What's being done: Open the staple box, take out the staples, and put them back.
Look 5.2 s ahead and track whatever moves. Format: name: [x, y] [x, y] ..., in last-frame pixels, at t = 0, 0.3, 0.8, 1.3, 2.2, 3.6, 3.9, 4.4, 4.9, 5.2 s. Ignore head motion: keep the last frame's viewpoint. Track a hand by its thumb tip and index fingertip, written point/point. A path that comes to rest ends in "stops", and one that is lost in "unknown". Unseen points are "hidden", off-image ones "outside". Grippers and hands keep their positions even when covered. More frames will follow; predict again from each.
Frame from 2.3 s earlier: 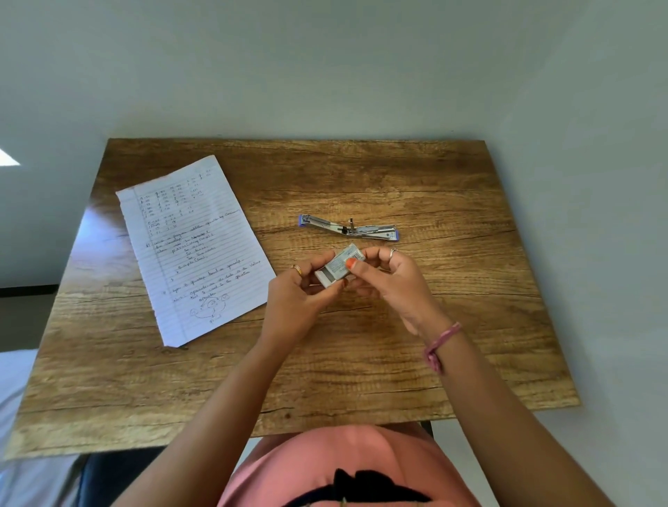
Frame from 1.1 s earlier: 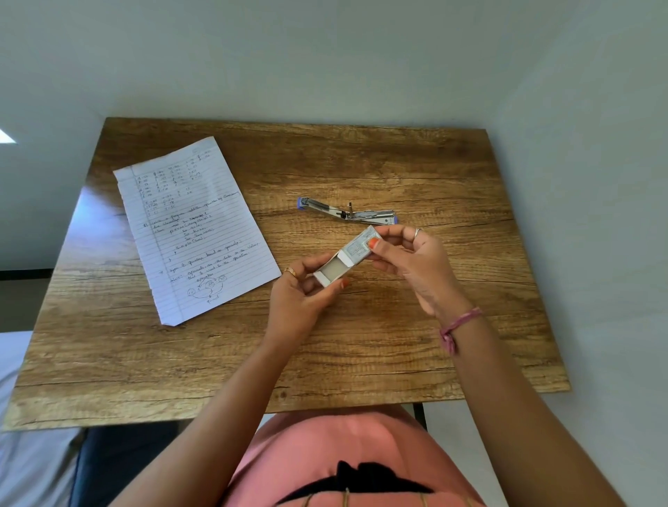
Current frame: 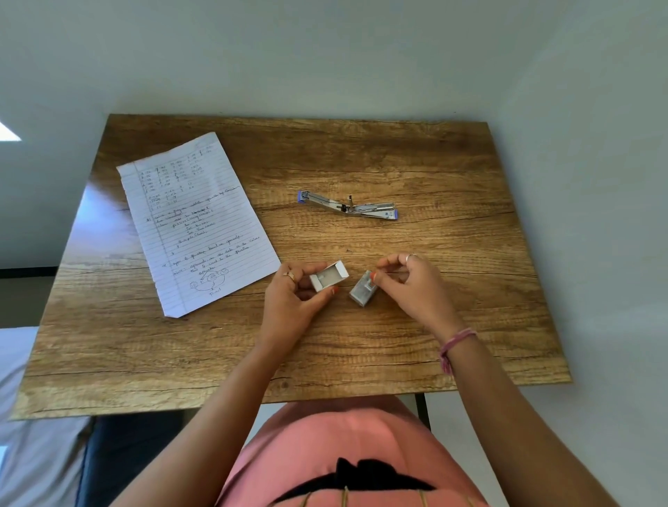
grey staple box sleeve: [364, 289] [364, 288] [364, 288] [364, 288] [364, 288] [359, 284] [354, 287] [345, 292] [333, 270] [322, 259]
white staple box tray: [329, 276] [330, 278] [324, 280] [330, 275] [328, 274] [323, 286] [323, 294] [324, 294] hidden hidden
left hand: [335, 288]/[328, 264] [338, 288]/[329, 263] [337, 289]/[330, 265] [333, 287]/[325, 266] [332, 285]/[322, 265] [328, 300]/[318, 279] [330, 307]/[323, 287] [338, 315]/[327, 276] [326, 285]/[313, 248] [318, 272]/[313, 242]
right hand: [372, 271]/[375, 266] [334, 276]/[336, 271] [330, 273]/[335, 277] [382, 242]/[391, 252] [344, 244]/[350, 250] [364, 299]/[365, 273] [360, 299]/[360, 274] [352, 305]/[351, 280] [333, 283]/[344, 264] [335, 280]/[343, 249]

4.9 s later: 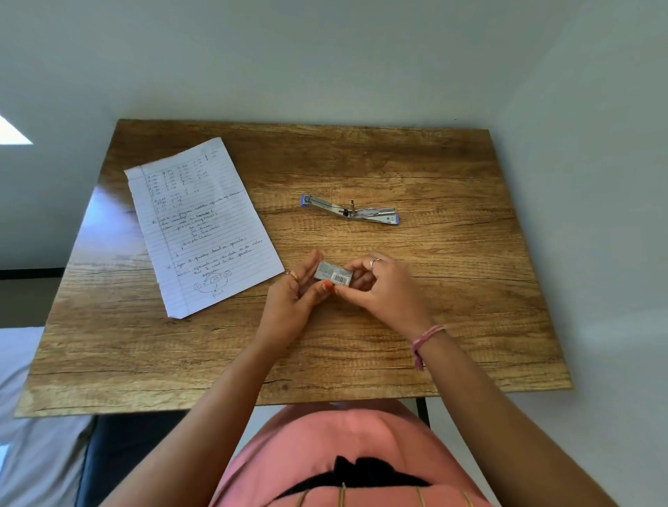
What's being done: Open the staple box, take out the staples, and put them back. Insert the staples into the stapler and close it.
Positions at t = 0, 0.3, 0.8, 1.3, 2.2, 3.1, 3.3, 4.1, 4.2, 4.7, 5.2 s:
grey staple box sleeve: [334, 274] [324, 262] [277, 184] [296, 184] stops
small strip of staples: [379, 256] [379, 256] [379, 256] [379, 256] [384, 259] [392, 254] [391, 260] [386, 263] [379, 266] [374, 259] [375, 261]
metal stapler with blue tips: [350, 213] [350, 213] [350, 213] [350, 213] [353, 214] [325, 232] [329, 238] [340, 247] [342, 246] [355, 243] [359, 242]
left hand: [327, 288]/[315, 252] [319, 275]/[315, 246] [280, 187]/[265, 177] [303, 203]/[278, 162] [342, 214]/[335, 205] [309, 209]/[312, 205] [312, 215]/[316, 212] [326, 221]/[332, 218] [328, 220]/[333, 215] [351, 220]/[350, 215] [345, 225]/[351, 218]
right hand: [334, 286]/[346, 267] [337, 283]/[345, 253] [390, 266]/[382, 250] [378, 257]/[380, 247] [384, 266]/[383, 253] [395, 261]/[392, 251] [395, 266]/[393, 255] [383, 274]/[388, 259] [376, 277]/[381, 260] [373, 267]/[379, 254] [374, 266]/[379, 252]

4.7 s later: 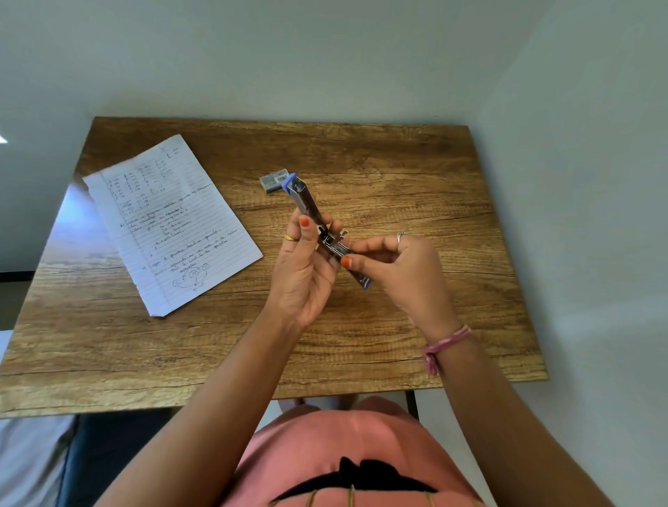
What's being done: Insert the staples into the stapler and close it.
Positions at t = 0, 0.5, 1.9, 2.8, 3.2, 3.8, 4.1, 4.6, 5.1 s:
left hand: [318, 213]/[321, 209] [315, 219]/[322, 212] [310, 216]/[315, 205] [311, 211]/[316, 202] [304, 210]/[311, 202] [308, 207]/[318, 197] [305, 206]/[315, 198] [305, 207]/[312, 197] [313, 211]/[322, 196]
right hand: [344, 260]/[350, 247] [346, 260]/[352, 246] [371, 263]/[348, 259] [376, 270]/[353, 263] [383, 274]/[363, 269] [358, 223]/[345, 214] [346, 234]/[333, 238] [365, 245]/[352, 252] [348, 264]/[350, 250]

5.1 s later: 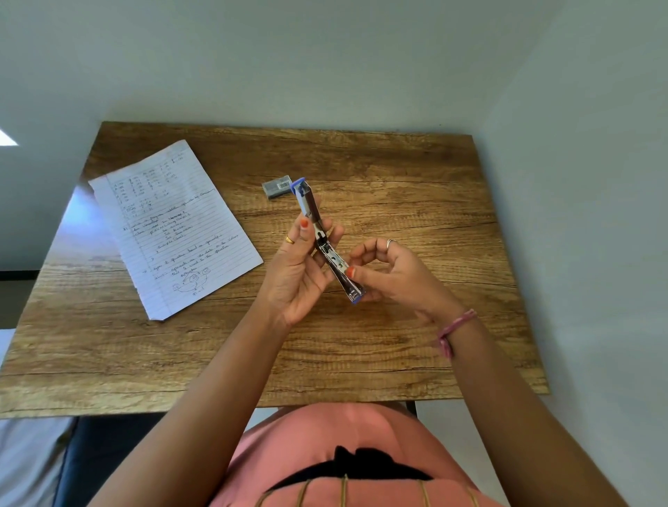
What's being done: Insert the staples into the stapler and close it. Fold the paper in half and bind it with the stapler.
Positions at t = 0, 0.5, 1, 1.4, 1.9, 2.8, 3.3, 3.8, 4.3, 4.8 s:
metal stapler with blue tips: [324, 244] [326, 234] [382, 249] [388, 241] [257, 223] [162, 231] [167, 230] [253, 235] [216, 256] [216, 256]
handwritten lined paper: [174, 228] [174, 228] [174, 228] [174, 228] [174, 228] [190, 242] [190, 273] [195, 268] [198, 270] [189, 272]
left hand: [312, 220]/[322, 204] [300, 220]/[304, 211] [332, 245]/[334, 234] [354, 256]/[348, 243] [312, 260]/[316, 245] [175, 247]/[157, 220] [166, 260]/[164, 251] [166, 255]/[159, 252] [155, 249]/[164, 244] [146, 251]/[154, 244]
right hand: [347, 273]/[349, 259] [360, 306]/[353, 266] [379, 262]/[377, 245] [360, 249]/[351, 239] [314, 215]/[302, 242] [317, 201]/[283, 224] [308, 207]/[288, 235] [302, 250]/[348, 232] [286, 247]/[321, 224] [238, 282]/[244, 265]

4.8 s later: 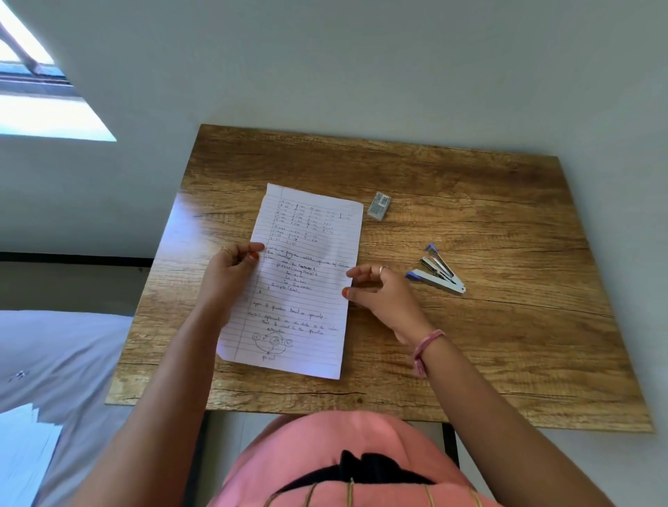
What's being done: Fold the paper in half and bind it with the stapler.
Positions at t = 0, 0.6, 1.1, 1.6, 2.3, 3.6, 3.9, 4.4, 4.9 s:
handwritten lined paper: [297, 278] [310, 262] [322, 253] [326, 261] [319, 281] [311, 305] stops
left hand: [254, 254]/[264, 249] [257, 259]/[260, 251] [270, 257]/[272, 242] [272, 234]/[267, 218] [276, 222]/[269, 249] [285, 269]/[268, 267] [286, 268]/[266, 263] [296, 268]/[304, 255] [322, 294]/[313, 258]
right hand: [342, 291]/[347, 275] [355, 270]/[356, 247] [373, 259]/[372, 237] [383, 238]/[386, 222] [373, 235]/[373, 238] [355, 284]/[345, 259] [360, 296]/[340, 274] [354, 294]/[335, 266] [331, 289]/[328, 260]

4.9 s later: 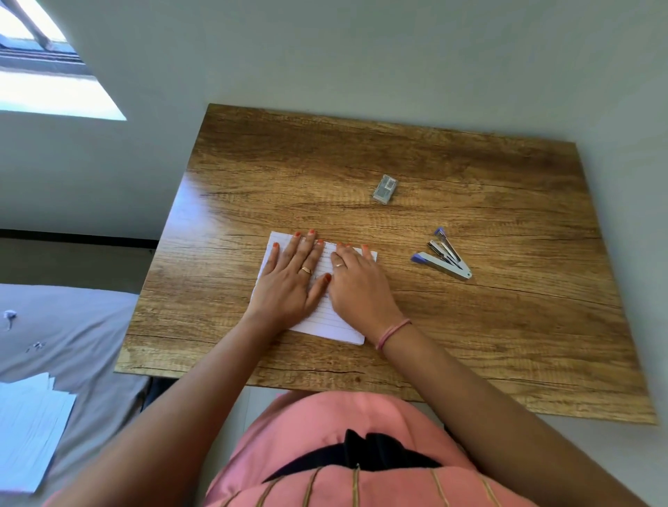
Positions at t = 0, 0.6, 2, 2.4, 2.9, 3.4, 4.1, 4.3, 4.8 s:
metal stapler with blue tips: [444, 256] [444, 256] [455, 229] [442, 215] [427, 224] [423, 218] [438, 213] [441, 214] [452, 214]
handwritten lined paper: [316, 286] [316, 286] [335, 279] [340, 277] [341, 283] [345, 282] [361, 223] [373, 205] [379, 194]
left hand: [325, 275]/[317, 239] [306, 261]/[264, 223] [332, 213]/[328, 205] [348, 212]/[345, 203] [357, 221]/[357, 214] [373, 224]/[378, 215] [381, 152]/[378, 145] [317, 192]/[314, 196] [345, 242]/[335, 228]
right hand: [333, 271]/[331, 242] [336, 291]/[371, 246] [432, 247]/[443, 232] [414, 234]/[420, 219] [403, 241]/[407, 233] [394, 238]/[388, 234] [389, 232]/[395, 224] [396, 229]/[404, 221] [408, 220]/[415, 216]

